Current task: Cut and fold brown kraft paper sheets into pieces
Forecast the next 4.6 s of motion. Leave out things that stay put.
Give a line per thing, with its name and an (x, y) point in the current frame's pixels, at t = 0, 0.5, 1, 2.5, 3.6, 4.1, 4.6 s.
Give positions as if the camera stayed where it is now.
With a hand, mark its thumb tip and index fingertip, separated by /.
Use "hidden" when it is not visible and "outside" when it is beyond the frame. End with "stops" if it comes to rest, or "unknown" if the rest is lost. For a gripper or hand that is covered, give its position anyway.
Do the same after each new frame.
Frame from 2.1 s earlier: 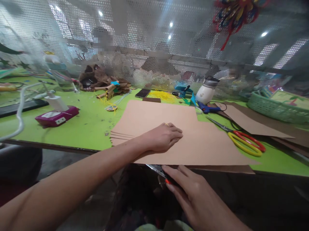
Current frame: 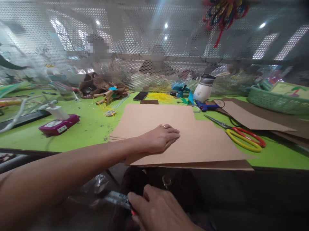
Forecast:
red and black utility knife: (127, 203) (258, 143) (239, 131) (229, 118) stops
brown kraft paper sheet: (183, 142) (181, 144) (182, 142) hidden (204, 102) (202, 99) (206, 107)
brown kraft paper sheet: (227, 166) (227, 166) hidden (171, 138) (156, 120) (148, 110) (140, 121)
left hand: (178, 141)/(180, 140) (175, 140)/(178, 131) (168, 127)/(170, 126) (156, 124)/(150, 119) unknown
right hand: (135, 221)/(132, 209) (241, 145)/(238, 135) (222, 117)/(219, 113) unknown

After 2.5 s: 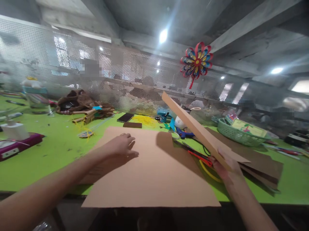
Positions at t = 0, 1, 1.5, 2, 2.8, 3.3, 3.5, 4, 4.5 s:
brown kraft paper sheet: hidden (183, 133) (181, 130) (184, 138) (171, 183) (166, 185) (168, 170) (165, 168) (162, 161)
brown kraft paper sheet: (150, 170) (136, 149) (129, 138) (119, 148) stops

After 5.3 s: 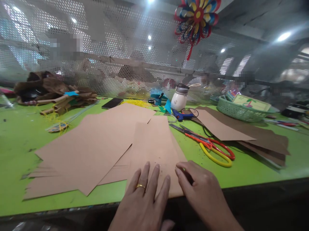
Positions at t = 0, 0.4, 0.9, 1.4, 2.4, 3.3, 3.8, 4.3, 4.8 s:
brown kraft paper sheet: (154, 153) (154, 151) (152, 153) (152, 153) (152, 154) (155, 152) (157, 151) (157, 150) (160, 146)
left hand: (157, 217)/(169, 178) (153, 212)/(168, 177) (157, 215)/(169, 179) (155, 207)/(168, 177) (152, 207)/(168, 179) (160, 208)/(168, 181) (156, 202)/(168, 179) (152, 199)/(166, 180) (153, 196)/(160, 167)
right hand: (181, 170)/(175, 171) (183, 169)/(175, 168) (183, 171)/(176, 169) (182, 170)/(174, 169) (182, 160)/(176, 161) (163, 127)/(161, 125) (175, 131)/(168, 128) (172, 153)/(171, 150) (173, 147)/(170, 144)

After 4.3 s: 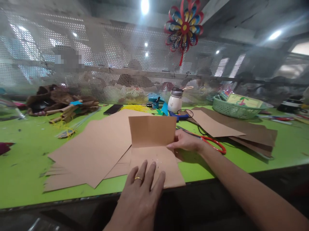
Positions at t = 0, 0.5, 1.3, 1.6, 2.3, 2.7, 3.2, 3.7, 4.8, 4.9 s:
brown kraft paper sheet: (154, 149) (155, 144) (146, 129) (148, 128) (138, 136) (136, 135) (137, 139) (148, 149) (149, 147) (150, 146)
left hand: (151, 191)/(163, 174) (150, 185)/(154, 161) (135, 134)/(137, 131) (135, 127)/(142, 128) unknown
right hand: (167, 150)/(167, 148) (167, 145)/(165, 142) (159, 136)/(161, 140) (159, 138)/(160, 146) (160, 150)/(146, 137) (155, 153)/(140, 144) (163, 152)/(159, 130) (159, 157)/(145, 136) (151, 135)/(149, 132) (150, 133)/(149, 129)

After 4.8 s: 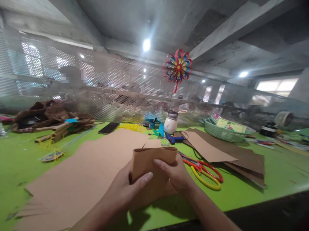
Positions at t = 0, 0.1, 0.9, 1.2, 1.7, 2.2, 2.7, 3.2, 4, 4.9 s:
brown kraft paper sheet: (152, 175) (152, 173) (151, 175) (152, 175) (152, 175) (147, 174) (139, 167) (146, 175) (146, 187) (149, 184)
left hand: (152, 172)/(151, 160) (150, 167)/(146, 158) (144, 162)/(144, 159) (144, 164)/(146, 158) (144, 160)/(146, 161) (138, 154)/(140, 157) (128, 151)/(131, 153) (138, 155)/(140, 156) (142, 168)/(141, 166) (150, 215)/(152, 213)
right hand: (154, 162)/(151, 157) (154, 159)/(152, 154) (155, 160)/(152, 160) (159, 162)/(157, 166) (159, 162)/(157, 165) (153, 168)/(153, 175) (149, 179)/(158, 191) (155, 166)/(156, 175) (154, 195)/(148, 190) (160, 223)/(150, 216)

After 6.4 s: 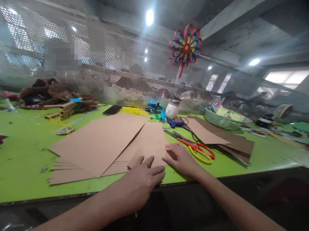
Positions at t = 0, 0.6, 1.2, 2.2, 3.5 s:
brown kraft paper sheet: (149, 154) (149, 154) (149, 154) (147, 160) (147, 157)
left hand: (152, 187)/(167, 178) (150, 189)/(166, 186) (149, 194)/(165, 187) (150, 213)/(169, 183) (153, 209)/(164, 179)
right hand: (164, 159)/(165, 150) (166, 150)/(167, 151) (167, 144)/(166, 145) (143, 155)/(139, 146) (156, 144)/(153, 143)

